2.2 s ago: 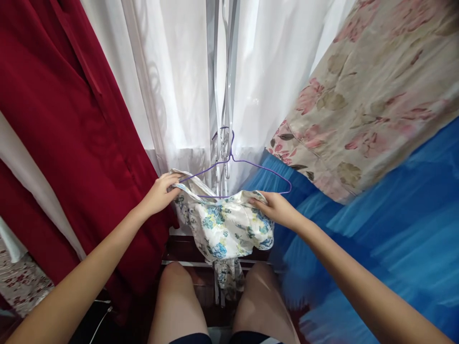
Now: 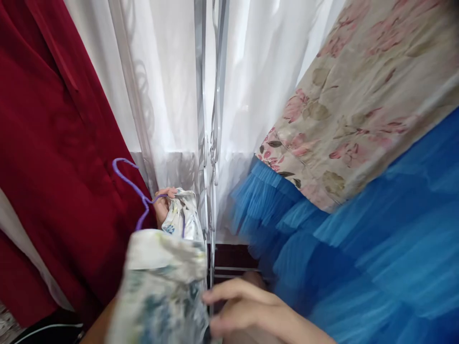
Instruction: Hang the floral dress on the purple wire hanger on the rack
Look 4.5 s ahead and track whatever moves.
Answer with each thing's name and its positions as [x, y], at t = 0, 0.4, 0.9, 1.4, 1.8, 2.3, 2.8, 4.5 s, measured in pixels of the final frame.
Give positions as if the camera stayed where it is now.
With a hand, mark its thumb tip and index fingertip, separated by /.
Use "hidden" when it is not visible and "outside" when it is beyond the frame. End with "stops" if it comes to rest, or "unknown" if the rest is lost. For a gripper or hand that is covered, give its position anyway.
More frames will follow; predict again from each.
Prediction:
white dress with blue floral print: hidden hidden hidden [192, 251] [204, 237] [197, 237] [199, 239] [246, 246]
right hand: outside/[219, 321] [292, 312]/[255, 286] [238, 290]/[228, 281] [208, 266]/[214, 281] [200, 273]/[207, 287] [206, 187]/[208, 201] [204, 199]/[207, 207] [258, 191]/[265, 197]

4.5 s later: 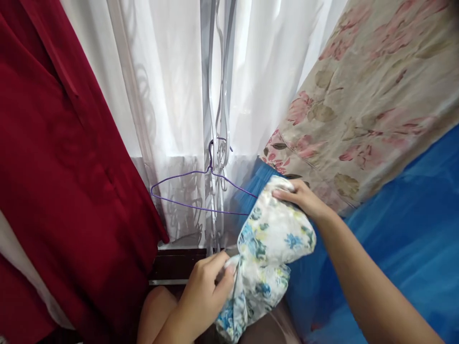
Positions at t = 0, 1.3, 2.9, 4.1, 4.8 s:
white dress with blue floral print: [264, 256] [216, 257] [216, 255] [212, 248] [223, 257]
purple wire hanger: [210, 185] [210, 185] [236, 171] [242, 175] [229, 185]
left hand: [229, 266]/[225, 281] [173, 184]/[172, 189] unknown
right hand: [270, 196]/[277, 202] [265, 196]/[254, 208] [282, 220]/[293, 199] [277, 229]/[287, 221] [296, 233]/[299, 208]

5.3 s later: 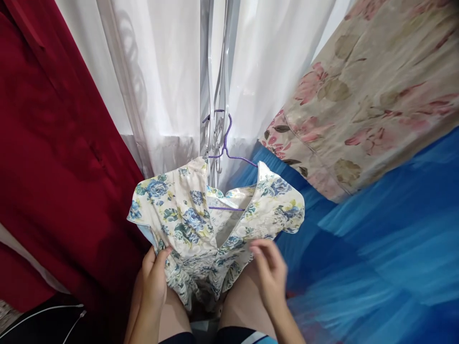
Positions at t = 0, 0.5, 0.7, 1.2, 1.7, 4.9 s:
white dress with blue floral print: [212, 237] [208, 229] [218, 219] [216, 220] [214, 220] [230, 278]
left hand: [168, 245]/[169, 235] [171, 255]/[151, 248] [210, 260]/[208, 249] [218, 260]/[220, 263] [223, 256]/[227, 255] [169, 277]/[168, 267]
right hand: [253, 247]/[253, 244] [222, 244]/[224, 255] [221, 249]/[223, 258] [229, 209]/[226, 213] [236, 180]/[232, 183] [277, 254]/[266, 232]

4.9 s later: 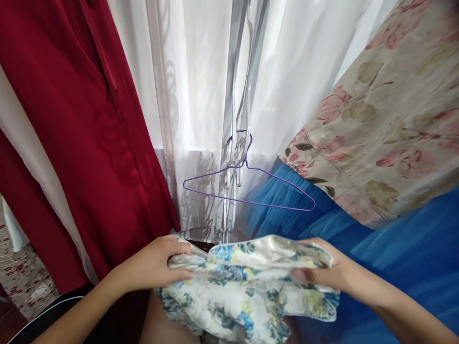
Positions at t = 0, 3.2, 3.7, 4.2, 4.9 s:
white dress with blue floral print: [247, 287] hidden hidden hidden [217, 227]
purple wire hanger: [245, 182] hidden hidden [230, 178] [230, 178]
right hand: [297, 271]/[286, 248] outside/[243, 318] [252, 316]/[235, 308] [241, 285]/[233, 279] [224, 272]/[232, 288]

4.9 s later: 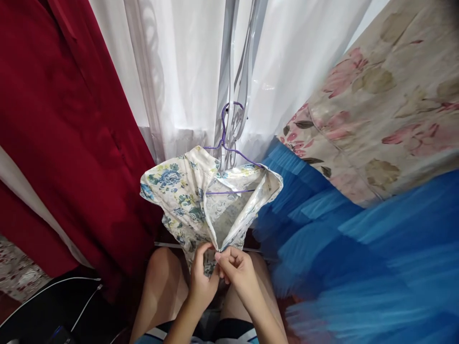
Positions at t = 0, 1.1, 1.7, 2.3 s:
white dress with blue floral print: [209, 210] [212, 229] [223, 218] [229, 277]
left hand: [213, 259]/[208, 248] [216, 178]/[220, 168] [158, 184]/[159, 187] [246, 226]/[248, 233]
right hand: [216, 254]/[223, 269] [225, 170]/[228, 180] [231, 212]/[235, 221] [228, 262]/[224, 248]

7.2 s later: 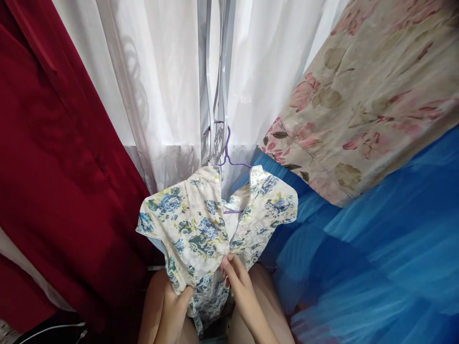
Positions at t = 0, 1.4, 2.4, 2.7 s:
white dress with blue floral print: [214, 234] [225, 221] [223, 217] [233, 228]
left hand: [192, 281]/[188, 267] [227, 272]/[229, 279] [158, 172]/[159, 173] [168, 204]/[169, 212]
right hand: [226, 258]/[224, 268] [232, 200]/[236, 216] [229, 209]/[233, 219] [248, 226]/[247, 234]

